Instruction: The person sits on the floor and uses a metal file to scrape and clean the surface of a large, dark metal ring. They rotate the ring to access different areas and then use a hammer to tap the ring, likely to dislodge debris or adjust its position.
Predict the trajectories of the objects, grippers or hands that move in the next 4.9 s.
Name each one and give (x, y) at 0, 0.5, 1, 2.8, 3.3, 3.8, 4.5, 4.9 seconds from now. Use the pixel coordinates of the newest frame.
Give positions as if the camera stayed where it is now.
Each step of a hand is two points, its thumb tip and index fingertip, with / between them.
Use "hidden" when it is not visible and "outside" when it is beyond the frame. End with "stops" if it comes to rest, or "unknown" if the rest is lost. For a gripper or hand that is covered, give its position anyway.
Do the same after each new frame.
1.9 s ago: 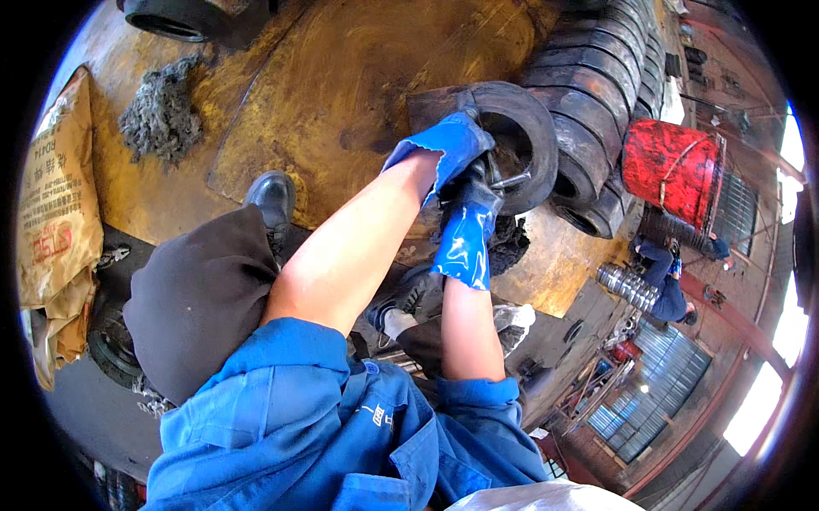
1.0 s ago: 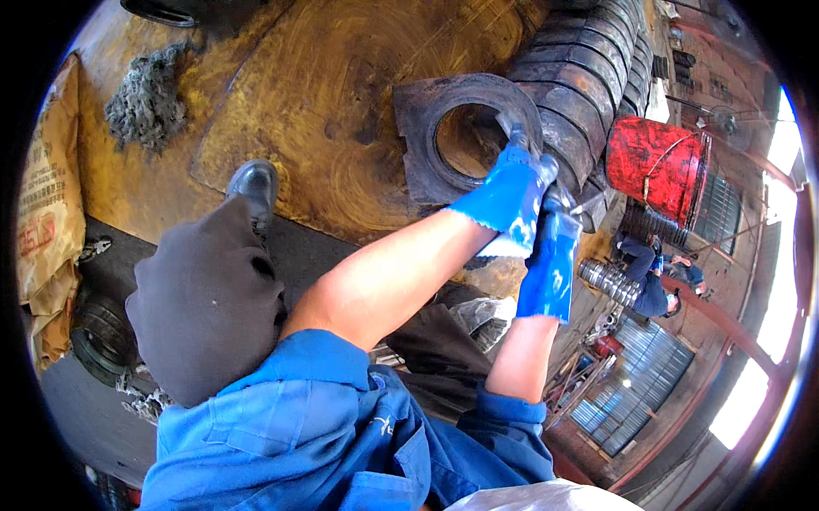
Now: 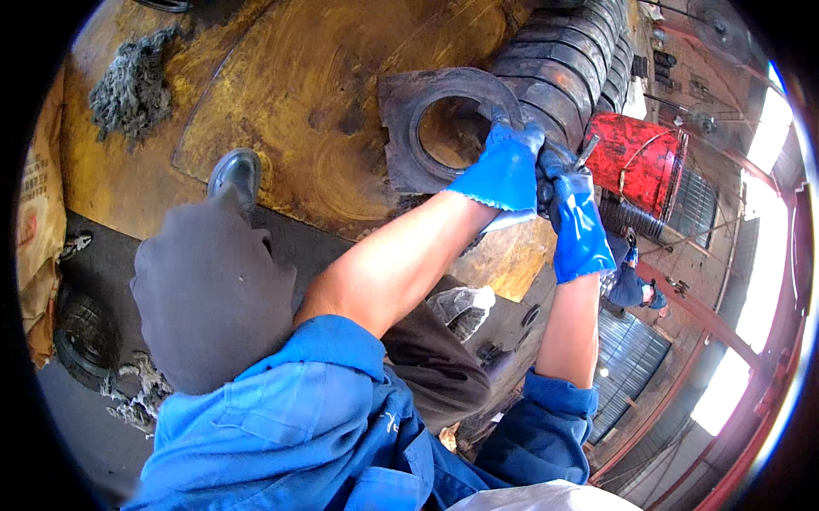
flat metal file with cross rod: (537, 143) (520, 132) (508, 118) (441, 131) (428, 149) (438, 143) (450, 139) (454, 129)
left hand: (537, 129)/(510, 107) (525, 109)/(512, 103) (517, 104)/(485, 92) (447, 115)/(441, 102) (435, 137)/(426, 130) (447, 130)/(447, 127) (456, 119)/(456, 123) (461, 114)/(456, 108)
right hand: (550, 156)/(539, 165) (538, 133)/(529, 152) (515, 143)/(511, 144) (451, 142)/(427, 134) (438, 171)/(427, 158) (433, 154)/(433, 147) (437, 151)/(433, 143) (442, 140)/(438, 133)

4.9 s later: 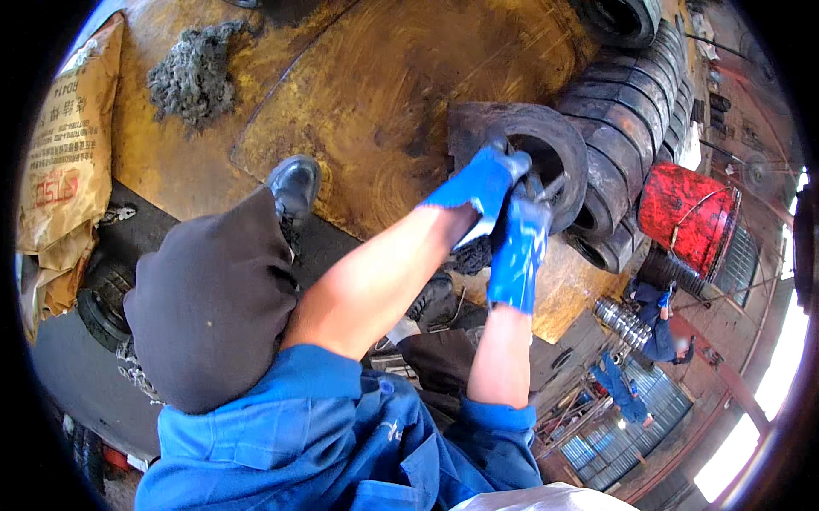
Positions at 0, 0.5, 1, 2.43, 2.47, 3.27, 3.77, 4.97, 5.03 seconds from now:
flat metal file with cross rod: (518, 169) (515, 177) (494, 167) (502, 222) (504, 228) (492, 249) (531, 284) (565, 339) (567, 335)
left hand: (527, 155)/(522, 147) (519, 161)/(520, 147) (489, 141)/(490, 140) (503, 201)/(504, 189) (504, 208)/(501, 193) (493, 238)/(493, 234) (523, 281)/(525, 279) (594, 151)/(577, 142) (597, 156)/(579, 150)
right hand: (505, 178)/(501, 170) (504, 172)/(496, 173) (477, 175)/(478, 168) (495, 230)/(491, 225) (499, 239)/(495, 233) (485, 255)/(478, 259) (527, 305)/(524, 288) (565, 359)/(560, 347) (566, 359)/(562, 345)

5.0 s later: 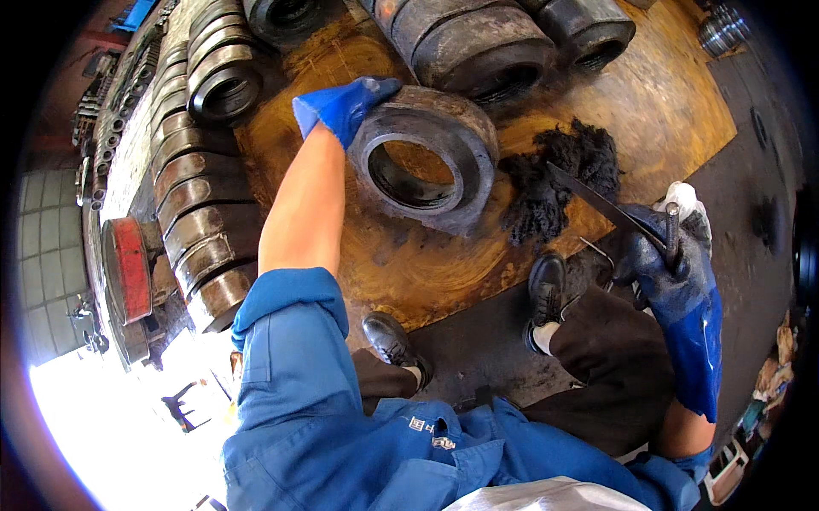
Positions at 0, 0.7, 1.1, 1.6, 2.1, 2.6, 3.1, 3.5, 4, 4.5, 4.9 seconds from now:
large dark metal ring housing: (422, 158) (408, 199) (411, 201) (390, 208) (384, 227) (400, 227) stops
flat metal file with cross rod: (609, 207) (621, 207) (501, 164) (439, 136) (430, 136) (446, 125) (445, 188) (454, 185) (538, 113) (657, 83) (426, 240)
thin metal retaining ring: hidden hidden hidden hidden (389, 191) (395, 190) (393, 195) (408, 193) (410, 112) (267, 74) (196, 122)
left hand: (394, 76)/(403, 86) (351, 150)/(358, 147) (354, 153)/(357, 152) (349, 160)/(361, 158) (331, 185)/(344, 182) (330, 188)/(341, 183) (364, 173)/(373, 176) (397, 187)/(394, 183) (375, 115)/(378, 118) (193, 165)/(205, 140) (178, 243)/(173, 220)
right hand: (638, 236)/(628, 218) (645, 237)/(634, 212) (529, 209)/(526, 172) (443, 188)/(450, 159) (433, 198)/(438, 163) (483, 149)/(475, 132) (497, 186)/(483, 180) (491, 187)/(482, 182) (589, 146)/(577, 129) (691, 213)/(651, 149) (529, 356)/(504, 277)

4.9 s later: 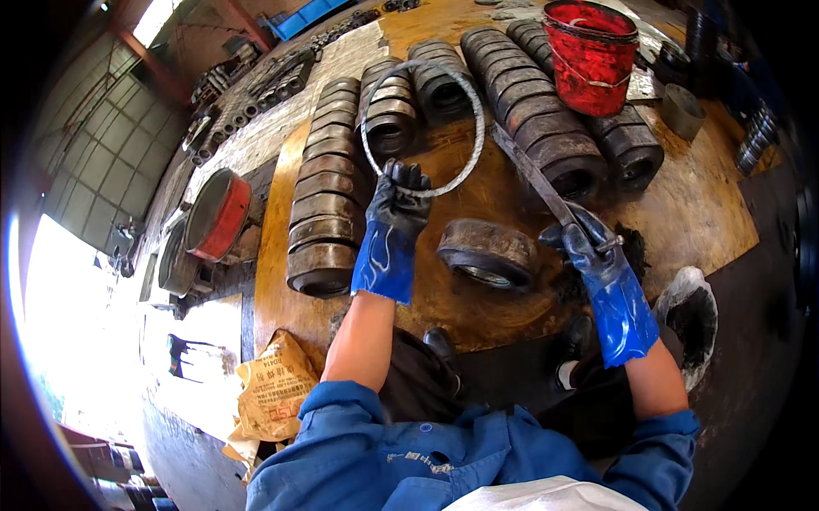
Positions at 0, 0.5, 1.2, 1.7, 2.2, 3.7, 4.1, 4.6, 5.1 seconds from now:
flat metal file with cross rod: (535, 176) (488, 204) (523, 219) (553, 233) (551, 200) (547, 176) (528, 174) (484, 206) (501, 197)
thin metal retaining ring: (422, 128) (421, 139) (406, 180) (447, 211) (425, 154) (485, 207) (357, 136) (341, 164) (414, 170)
left hand: (380, 175)/(388, 162) (396, 174)/(402, 170) (385, 188)/(394, 174) (398, 183)/(409, 177) (391, 189)/(400, 181) (430, 194)/(439, 191) (385, 182)/(385, 169) (398, 191)/(398, 178) (416, 193)/(416, 182)
right hand: (565, 230)/(556, 209) (528, 256)/(522, 228) (558, 258)/(544, 234) (585, 262)/(572, 236) (590, 241)/(579, 214) (578, 234)/(584, 202) (582, 235)/(575, 207) (561, 255)/(544, 236) (556, 256)/(551, 224)

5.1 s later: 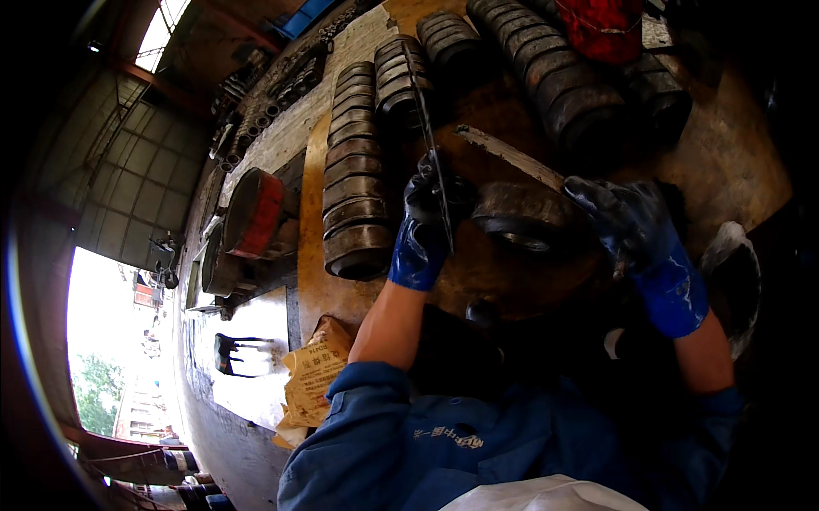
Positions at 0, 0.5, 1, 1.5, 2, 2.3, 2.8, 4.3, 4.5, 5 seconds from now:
flat metal file with cross rod: (517, 158) (630, 163) (593, 134) (547, 155) (549, 146) (557, 139) (560, 144) (558, 139) (552, 143) (540, 150)
thin metal retaining ring: (429, 143) (518, 112) (533, 152) (523, 177) (521, 157) (531, 157) (526, 154) (549, 163) (543, 164) (532, 163)
left hand: (432, 167)/(431, 155) (466, 142)/(472, 137) (512, 204)/(523, 201) (513, 223)/(531, 216) (502, 224)/(516, 215) (496, 210)/(513, 207) (492, 204)/(510, 201) (555, 224)/(526, 181) (558, 237)/(533, 185) (581, 219)/(582, 189)
right hand: (586, 219)/(575, 183) (642, 201)/(631, 179) (638, 170)/(628, 153) (590, 204)/(581, 172) (589, 195)/(580, 161) (599, 194)/(590, 159) (599, 190)/(591, 157) (601, 189)/(593, 162) (595, 191)/(585, 161) (586, 193)/(578, 167)

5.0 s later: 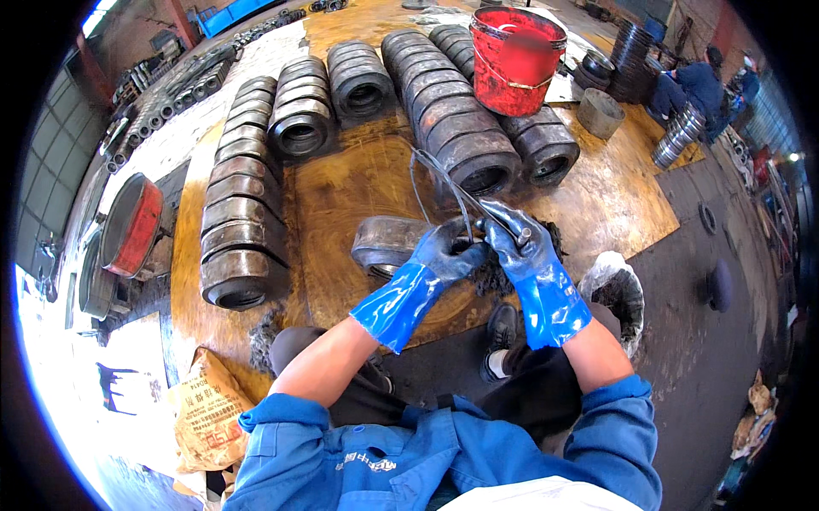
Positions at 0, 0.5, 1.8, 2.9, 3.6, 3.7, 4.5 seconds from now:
flat metal file with cross rod: (454, 187) (451, 197) (583, 159) (590, 158) (541, 164) (541, 163) (558, 168)
thin metal retaining ring: (440, 198) (429, 204) (515, 0) hidden hidden hidden hidden
left hand: (481, 250)/(482, 225) (459, 252)/(459, 232) (501, 4)/(502, 8) (299, 210)/(312, 195) (304, 197)/(318, 187) (304, 198)/(318, 187) (357, 194)/(349, 184)
right hand: (491, 229)/(486, 206) (489, 236)/(482, 211) (608, 210)/(600, 192) (616, 195)/(604, 181) (575, 195)/(565, 184) (576, 194)/(566, 184) (586, 199)/(575, 184)

